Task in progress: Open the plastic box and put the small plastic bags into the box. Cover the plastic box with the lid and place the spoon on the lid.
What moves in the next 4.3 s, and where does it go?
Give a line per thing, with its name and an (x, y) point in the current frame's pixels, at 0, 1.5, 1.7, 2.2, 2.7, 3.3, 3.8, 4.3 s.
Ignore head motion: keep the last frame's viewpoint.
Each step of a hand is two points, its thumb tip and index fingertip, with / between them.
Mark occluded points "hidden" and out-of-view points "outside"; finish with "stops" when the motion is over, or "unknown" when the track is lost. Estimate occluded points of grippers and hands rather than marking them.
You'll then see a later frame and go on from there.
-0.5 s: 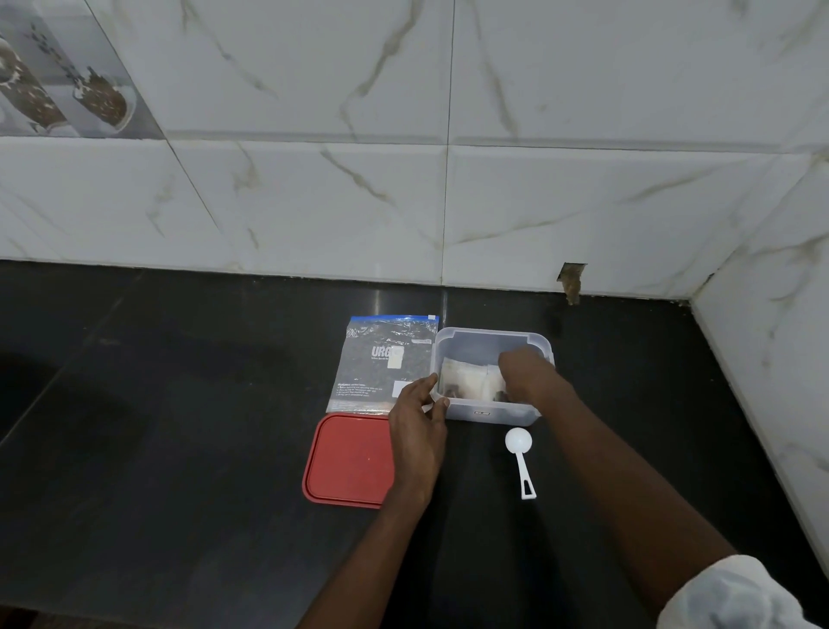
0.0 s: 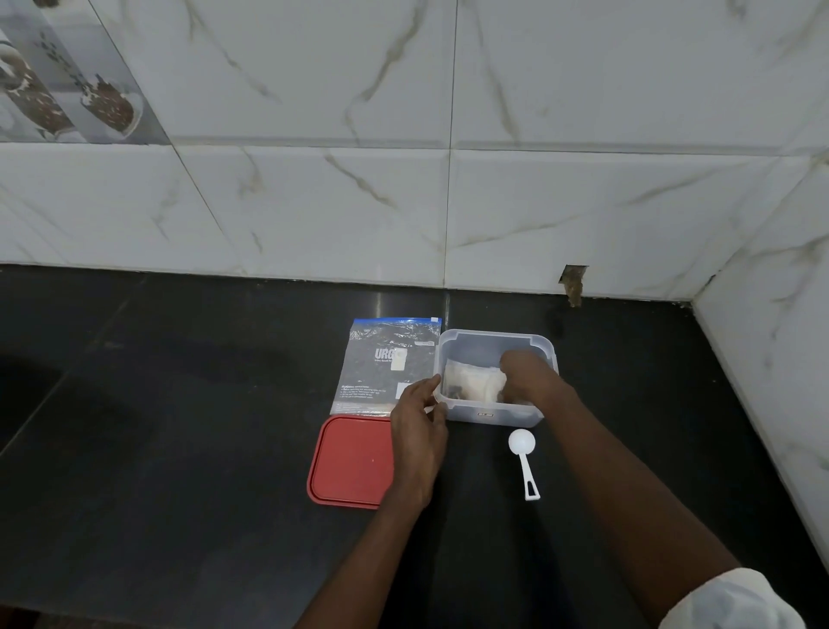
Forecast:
red plastic lid: (359, 462) (502, 352) (503, 365) stops
white plastic spoon: (525, 460) (525, 460) (525, 460) (525, 460) (525, 460) (525, 460) (524, 461) (543, 365)
small plastic bag: (483, 383) (501, 397) hidden hidden hidden hidden hidden hidden
left hand: (438, 405)/(437, 374) (436, 362)/(441, 347) (436, 369)/(449, 366) (435, 364)/(425, 353) (468, 347)/(461, 322) (472, 347)/(462, 320) (461, 413)/(469, 396) (453, 415)/(467, 396)
right hand: (504, 389)/(508, 374) (563, 373)/(560, 354) (562, 391)/(559, 369) (557, 390)/(556, 371) (521, 358)/(535, 327) (515, 353)/(536, 325) (507, 514)/(525, 503) (552, 369)/(547, 377)

